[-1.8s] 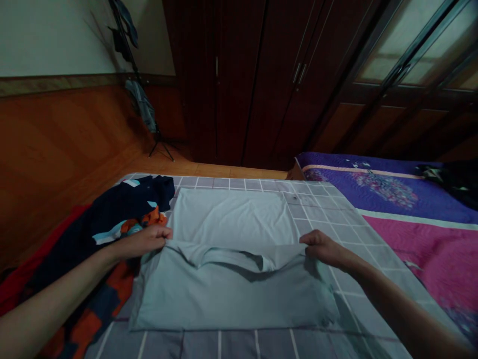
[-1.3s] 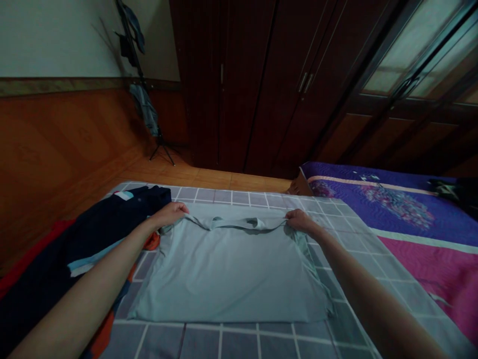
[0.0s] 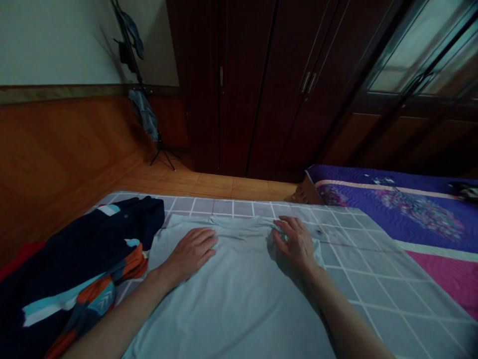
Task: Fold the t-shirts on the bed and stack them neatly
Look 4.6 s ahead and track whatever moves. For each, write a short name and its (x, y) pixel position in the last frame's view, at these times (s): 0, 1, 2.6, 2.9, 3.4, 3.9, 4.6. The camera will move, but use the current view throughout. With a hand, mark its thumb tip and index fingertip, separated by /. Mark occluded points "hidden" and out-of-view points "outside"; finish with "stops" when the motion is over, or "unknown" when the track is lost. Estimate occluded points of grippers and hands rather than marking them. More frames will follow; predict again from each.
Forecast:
light grey t-shirt: (233, 287) (246, 292) (265, 293) (264, 291) (271, 298) (270, 312) (248, 288)
left hand: (212, 248)/(217, 239) (213, 241)/(216, 228) (294, 230)/(291, 224) (296, 230)/(293, 224) (313, 241)/(305, 236) (321, 242)/(316, 238) (178, 221)/(173, 218)
right hand: (275, 230)/(273, 223) outside/(186, 357) outside/(190, 347) outside/(189, 349) outside/(185, 348) outside/(181, 344) outside

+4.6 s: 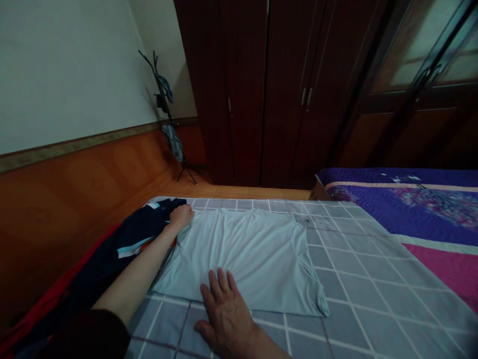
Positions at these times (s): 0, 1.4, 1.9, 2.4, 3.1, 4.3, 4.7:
light grey t-shirt: (243, 255) (245, 255) (229, 254) (226, 255) (233, 276) (243, 300) (226, 295)
left hand: (196, 212)/(192, 211) (186, 244)/(189, 232) (169, 266)/(166, 261) (167, 271)/(157, 276) (160, 302)/(172, 275) (189, 275)/(199, 253) (165, 247)/(173, 244)
right hand: (193, 332)/(200, 287) (204, 320)/(197, 289) (297, 276)/(308, 263) (305, 300)/(318, 314) (343, 307)/(350, 290) (360, 345)/(372, 341) unknown

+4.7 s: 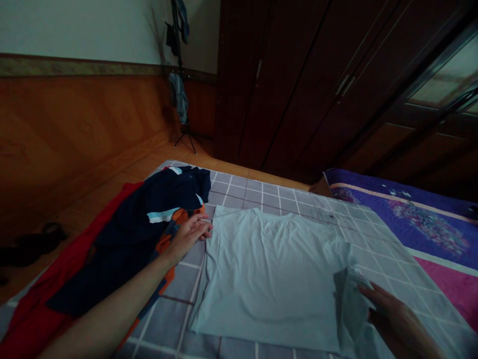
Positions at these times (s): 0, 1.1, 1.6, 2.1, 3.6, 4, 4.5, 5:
light grey t-shirt: (278, 277) (246, 264) (237, 272) (235, 275) (234, 271) (233, 270) (234, 270) (238, 273)
left hand: (209, 221)/(209, 218) (212, 235)/(216, 214) (209, 238)/(221, 220) (218, 239)/(220, 216) (220, 206)/(220, 209) (216, 202)/(216, 206) (216, 208)/(221, 206) (226, 222)/(227, 208)

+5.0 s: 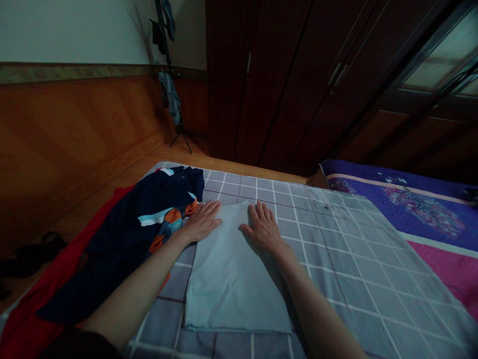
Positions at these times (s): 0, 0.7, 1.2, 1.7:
left hand: (221, 220)/(221, 206) (221, 221)/(222, 207) (220, 221)/(221, 206) (196, 254)/(190, 237)
right hand: (241, 227)/(250, 207) (222, 349)/(208, 326) (266, 341)/(254, 315) (287, 278)/(285, 264)

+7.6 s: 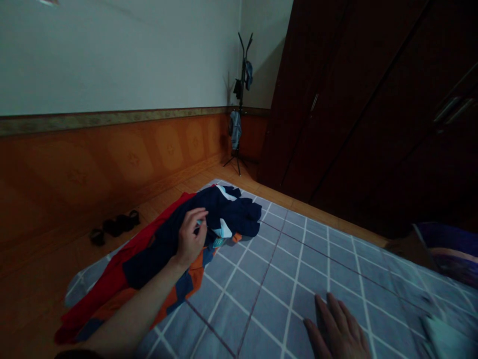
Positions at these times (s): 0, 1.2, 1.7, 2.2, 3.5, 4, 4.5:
navy t-shirt with white and blue sleeve stripes: (198, 217) (199, 227) (243, 246) (343, 291) hidden (333, 346) (436, 251)
left hand: (204, 222)/(206, 214) (250, 255)/(261, 256) unknown

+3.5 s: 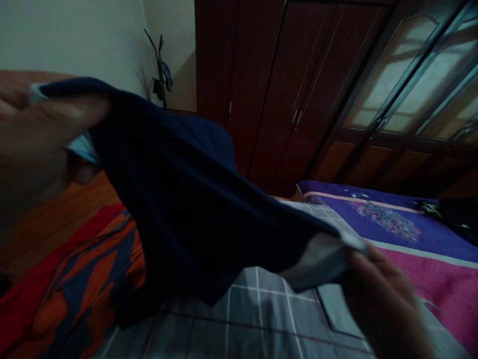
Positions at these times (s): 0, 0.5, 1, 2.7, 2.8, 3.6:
navy t-shirt with white and blue sleeve stripes: hidden (241, 243) (260, 167) (235, 276) (235, 278) (236, 258)

